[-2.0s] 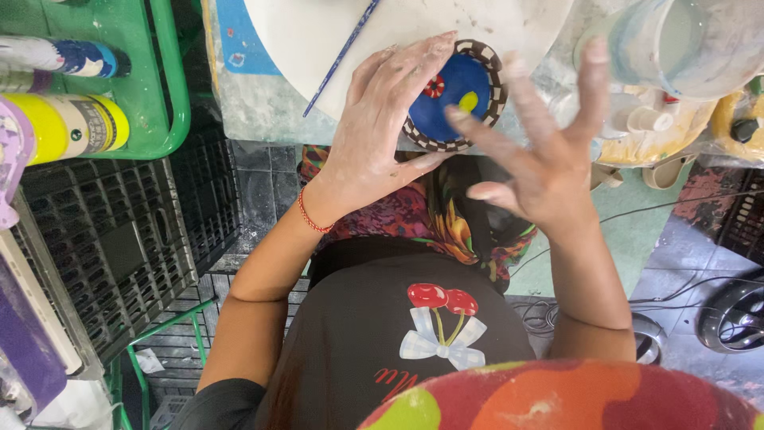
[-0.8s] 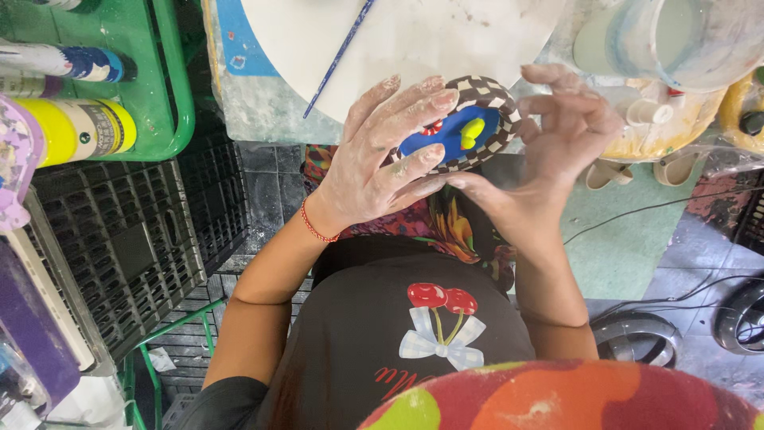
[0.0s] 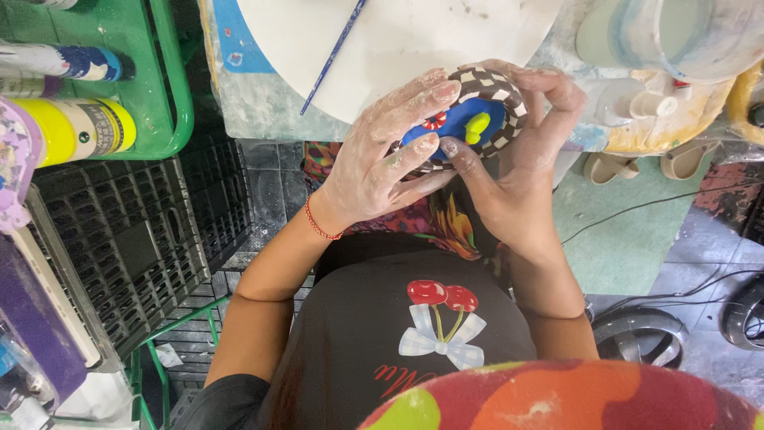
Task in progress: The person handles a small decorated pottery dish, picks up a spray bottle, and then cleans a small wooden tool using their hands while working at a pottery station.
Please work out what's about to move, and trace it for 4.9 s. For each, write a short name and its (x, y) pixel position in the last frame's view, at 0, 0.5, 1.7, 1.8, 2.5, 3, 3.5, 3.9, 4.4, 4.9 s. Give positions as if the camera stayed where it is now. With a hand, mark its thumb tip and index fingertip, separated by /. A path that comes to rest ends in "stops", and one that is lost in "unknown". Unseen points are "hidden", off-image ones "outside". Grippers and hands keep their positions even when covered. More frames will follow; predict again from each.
blue pottery dish with checkered rim: (461, 121) (464, 137) (439, 128) (439, 125) (446, 134) (442, 126) (440, 135) (434, 127) (454, 151) (460, 149)
left hand: (454, 170)/(440, 139) (449, 196)/(461, 88) (376, 150)/(429, 64) (374, 146)/(431, 63) (374, 146)/(448, 70) (366, 130)/(439, 65) (382, 168)/(435, 63) (367, 156)/(428, 56) (401, 104)/(491, 100) (402, 115)/(487, 90)
right hand: (443, 146)/(521, 86) (523, 127)/(509, 81) (395, 255)/(445, 217) (395, 260)/(442, 221) (412, 249)/(456, 210) (415, 263)/(461, 233) (404, 247)/(455, 215) (437, 266)/(461, 215) (538, 224)/(490, 160) (423, 250)/(441, 153)

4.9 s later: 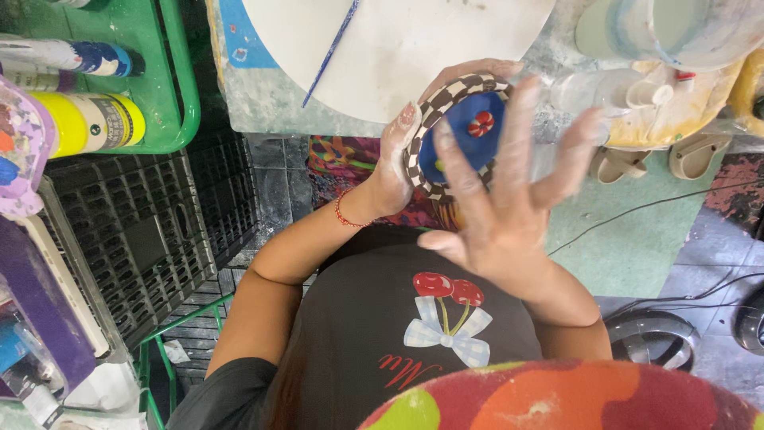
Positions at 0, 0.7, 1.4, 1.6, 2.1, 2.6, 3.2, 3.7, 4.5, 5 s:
blue pottery dish with checkered rim: (462, 136) (457, 138) (457, 160) (464, 163) (461, 166) (465, 161) (469, 172) (471, 165) (469, 190) (474, 194)
left hand: (403, 101)/(490, 78) (393, 103)/(472, 101) (414, 91)/(500, 116) (420, 101)/(503, 128) (424, 103)/(503, 130) (426, 116)/(504, 120) (426, 162)/(514, 137) (439, 128)/(509, 127) (465, 124)/(518, 178) (481, 129)/(520, 178)
right hand: (424, 238)/(444, 143) (442, 238)/(435, 178) (494, 243)/(510, 215) (458, 279)/(481, 227) (476, 257)/(486, 213) (471, 211)/(580, 163) (481, 191)/(577, 92) (523, 198)/(576, 159) (481, 268)/(474, 216) (508, 263)/(490, 222)

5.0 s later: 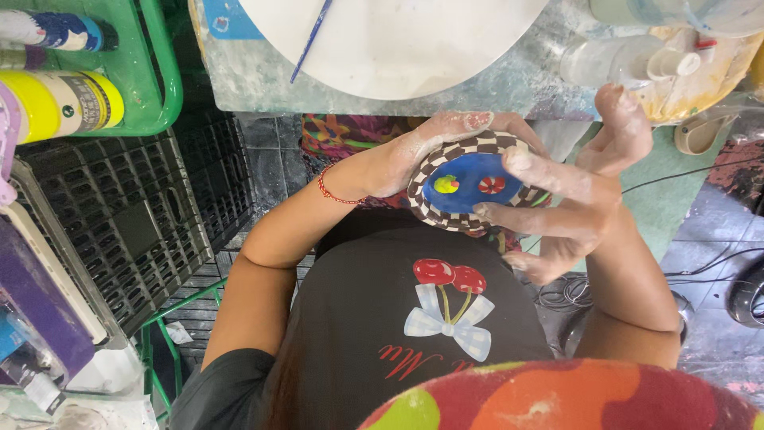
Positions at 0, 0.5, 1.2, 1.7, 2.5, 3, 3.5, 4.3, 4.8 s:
blue pottery dish with checkered rim: (475, 182) (475, 177) (469, 168) (466, 131) (485, 152) (487, 164) (481, 179) (487, 174) (469, 166)
left hand: (482, 110)/(524, 163) (475, 115)/(515, 163) (473, 96)/(515, 148) (417, 71)/(501, 86) (478, 79)/(525, 121) (481, 108)/(528, 116) (473, 145)/(504, 129) (476, 103)/(526, 126) (440, 112)/(487, 111)
right hand: (510, 253)/(492, 211) (504, 244)/(483, 201) (484, 268)/(465, 192) (482, 215)/(494, 128) (484, 189)/(549, 59) (486, 168)/(540, 1) (508, 155)/outside (481, 251)/(493, 166) (497, 241)/(514, 152)

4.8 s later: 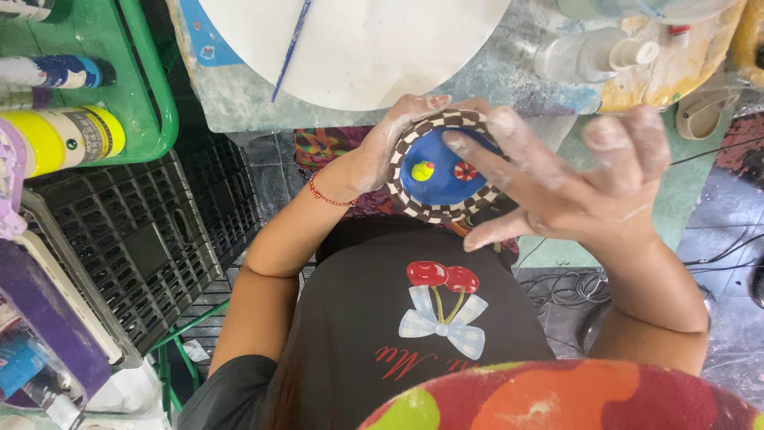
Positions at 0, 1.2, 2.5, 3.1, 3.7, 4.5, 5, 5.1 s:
blue pottery dish with checkered rim: (449, 166) (457, 151) (469, 153) (470, 153) (465, 155) (476, 162) stops
left hand: (414, 116)/(463, 112) (411, 115)/(474, 95) (433, 160)/(476, 95) (428, 141)/(482, 98) (421, 113)/(482, 106) (445, 100)/(497, 109) stops
right hand: (478, 238)/(483, 149) (478, 206)/(495, 133) (491, 137)/(519, 109) (503, 118)/(531, 104) (510, 137)/(545, 98) (497, 122)/(532, 107) (493, 130)/(522, 102) (505, 125)/(521, 102)

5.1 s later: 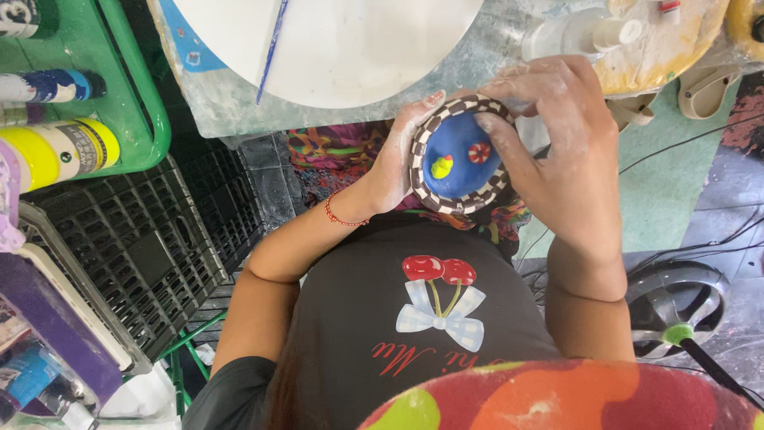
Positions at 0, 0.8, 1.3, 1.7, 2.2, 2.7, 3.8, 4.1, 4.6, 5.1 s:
blue pottery dish with checkered rim: (463, 154) (448, 121) (433, 127) (439, 148) (434, 149) (430, 158) (424, 150) (422, 151) (419, 151) (416, 152)
left hand: (425, 97)/(480, 103) (387, 133)/(437, 64) (361, 130)/(428, 69) (367, 139)/(447, 92) (361, 155)/(426, 91) (362, 180)/(419, 107) (368, 187)/(396, 90) (375, 189)/(389, 92) (368, 193)/(384, 94) (406, 192)/(377, 93)
right hand: (482, 115)/(495, 90) (420, 205)/(429, 104) (440, 233)/(424, 164) (451, 195)/(457, 136) (453, 185)/(459, 139) (473, 177)/(497, 171) (441, 232)/(478, 178) (442, 237)/(481, 189) (431, 247)/(473, 199) (437, 241)/(472, 185)

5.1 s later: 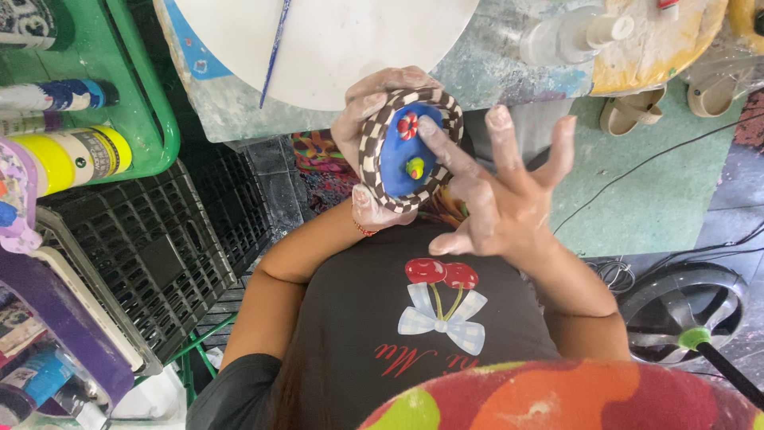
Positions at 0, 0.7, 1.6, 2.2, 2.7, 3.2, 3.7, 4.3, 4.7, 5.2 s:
blue pottery dish with checkered rim: (411, 149) (432, 150) (436, 158) (439, 157) (423, 141) (371, 100) (386, 7) outside outside (355, 1)
left hand: (401, 189)/(372, 92) (379, 172)/(423, 88) (390, 185)/(429, 102) (402, 188)/(434, 103) (359, 138)/(418, 82) (306, 69)/(371, 31) (187, 85)/(267, 23) (341, 82)/outside (389, 56)/outside (393, 64)/outside
right hand: (434, 238)/(469, 183) (505, 211)/(519, 161) (485, 163)/(494, 148) (486, 147)/(463, 126) (463, 144)/(476, 115) (346, 153)/(401, 62) (363, 87)/outside (339, 95)/outside (411, 54)/outside (412, 32)/outside

